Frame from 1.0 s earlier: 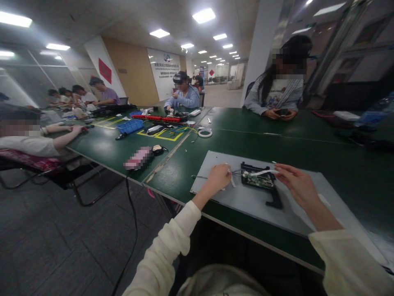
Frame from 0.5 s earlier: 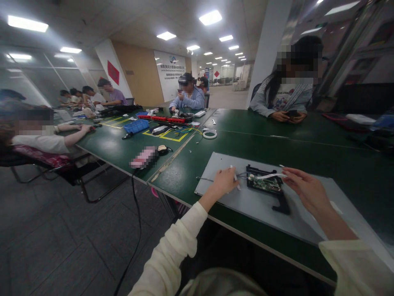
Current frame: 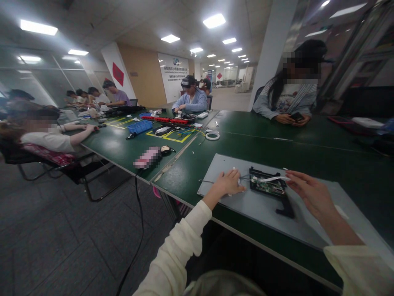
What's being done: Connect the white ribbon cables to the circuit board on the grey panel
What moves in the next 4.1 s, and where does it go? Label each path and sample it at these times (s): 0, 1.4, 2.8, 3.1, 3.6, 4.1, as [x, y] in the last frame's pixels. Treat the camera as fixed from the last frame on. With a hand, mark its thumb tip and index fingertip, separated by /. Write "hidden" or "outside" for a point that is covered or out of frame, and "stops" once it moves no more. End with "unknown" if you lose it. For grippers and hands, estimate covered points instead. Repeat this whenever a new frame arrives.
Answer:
white ribbon strip: [273, 178] [275, 178] [273, 167] stops
left hand: [247, 187]/[241, 174] [255, 172]/[255, 168] [260, 163]/[264, 155] [262, 168]/[270, 164] [265, 172]/[270, 167] [264, 174]/[268, 166]
right hand: [288, 176]/[287, 173] [290, 174]/[288, 172] [283, 172]/[281, 170] [280, 176]/[277, 172] stops

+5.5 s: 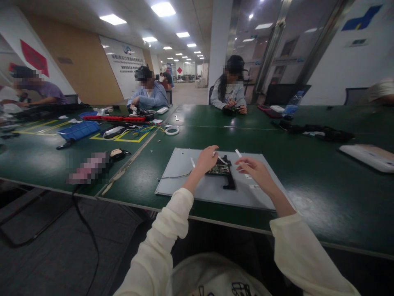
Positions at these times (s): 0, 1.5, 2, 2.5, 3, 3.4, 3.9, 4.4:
white ribbon strip: [241, 160] [234, 181] [230, 181] [234, 181] [233, 181] [230, 180] hidden hidden
left hand: [217, 154]/[220, 149] [222, 179]/[218, 179] [224, 179]/[222, 178] [218, 179]/[218, 178] [216, 178]/[217, 177] [216, 176]/[217, 177] [200, 183]/[203, 184] [196, 183]/[201, 181]
right hand: [240, 164]/[236, 163] [244, 180]/[244, 179] [235, 181]/[235, 179] [246, 179]/[245, 180] [245, 180]/[243, 182] [236, 181]/[234, 170] [221, 206]/[214, 185] [220, 200]/[215, 184]

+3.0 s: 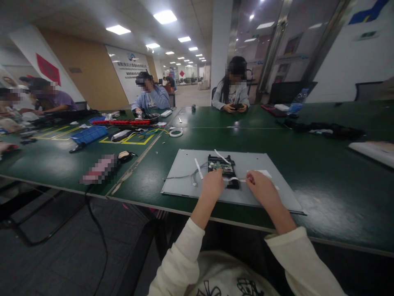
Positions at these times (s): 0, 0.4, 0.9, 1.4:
left hand: [220, 177]/[221, 176] [219, 174]/[221, 175] [204, 181]/[207, 182] [200, 182]/[205, 180]
right hand: [249, 179]/[247, 181] [240, 180]/[237, 169] [225, 204]/[218, 184] [224, 198]/[219, 182]

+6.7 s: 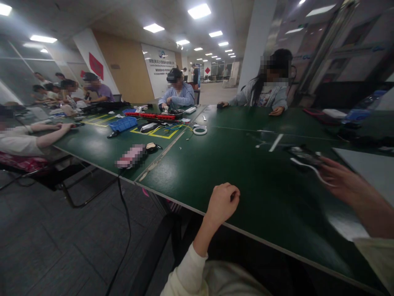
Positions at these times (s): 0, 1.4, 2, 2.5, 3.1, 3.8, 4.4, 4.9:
circuit board in black bracket: [304, 157] [247, 170] stops
white ribbon strip: [311, 169] [311, 169] [311, 169] [246, 180] [252, 170] [237, 165] [237, 168] [234, 169]
left hand: [238, 195]/[242, 197] [245, 157]/[246, 157] [241, 164]/[240, 163] [241, 165]/[238, 165] [241, 163]/[238, 162] [250, 170]/[252, 166] [251, 172]/[250, 169] [251, 178]/[249, 166]
right hand: [312, 168]/[307, 161] [243, 180]/[241, 168] [253, 182]/[248, 170] [256, 181]/[258, 182] [260, 172]/[257, 174] [246, 173]/[248, 178] [254, 171]/[251, 170] [353, 180]/[365, 183]

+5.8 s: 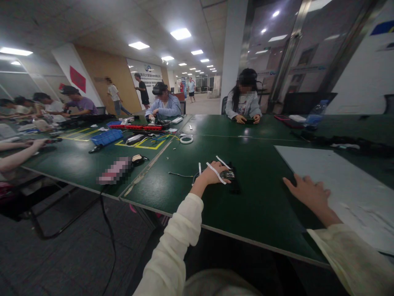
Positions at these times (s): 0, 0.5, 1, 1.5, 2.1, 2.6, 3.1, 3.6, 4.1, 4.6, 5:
grey metal panel: [342, 189] [301, 189] [294, 185] [290, 187] [289, 189] [288, 191] [286, 192] stops
circuit board in black bracket: [227, 174] [229, 170] [230, 174] [230, 174] [231, 179] [231, 179] [232, 181] [233, 181] [237, 174] [250, 173] [234, 170]
white ribbon strip: [216, 172] [216, 170] [219, 174] [219, 174] [216, 167] [202, 161] [205, 162] stops
left hand: [230, 183]/[229, 170] [233, 180]/[231, 166] [232, 184]/[233, 171] [232, 184]/[233, 170] [232, 167]/[231, 160] [210, 156]/[208, 155] [213, 160]/[213, 163] [213, 158]/[215, 162] [213, 155]/[214, 162] [213, 156]/[214, 163] [215, 158]/[212, 165]
right hand: [286, 178]/[294, 177] [256, 200]/[258, 185] [264, 181]/[260, 174] [258, 172]/[260, 167] [255, 179]/[256, 171] [255, 183]/[254, 174] [233, 192]/[231, 169] [234, 190]/[229, 176] [239, 184]/[235, 174] [250, 177]/[250, 169] [282, 171]/[288, 166]

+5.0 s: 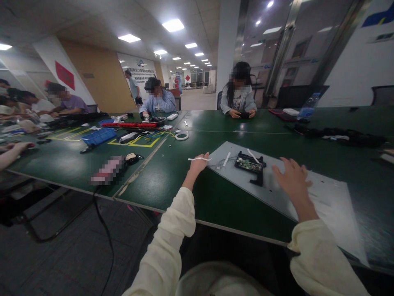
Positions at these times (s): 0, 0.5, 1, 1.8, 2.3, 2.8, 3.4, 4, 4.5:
grey metal panel: [276, 185] [274, 181] [270, 177] [241, 171] [241, 174] [240, 175] [238, 177] [237, 176] [235, 177]
white ribbon strip: [199, 160] [206, 163] [201, 157] [184, 156] [187, 158] [183, 157] [184, 159] [179, 159] hidden
left hand: [209, 154]/[207, 161] [212, 160]/[207, 162] [211, 152]/[208, 150] [193, 151]/[185, 150] [195, 153]/[184, 150] [191, 150]/[183, 148] [191, 152]/[178, 150] [189, 151]/[181, 152] [176, 151]/[177, 153]
right hand: [274, 164]/[280, 159] [304, 173]/[319, 174] unknown

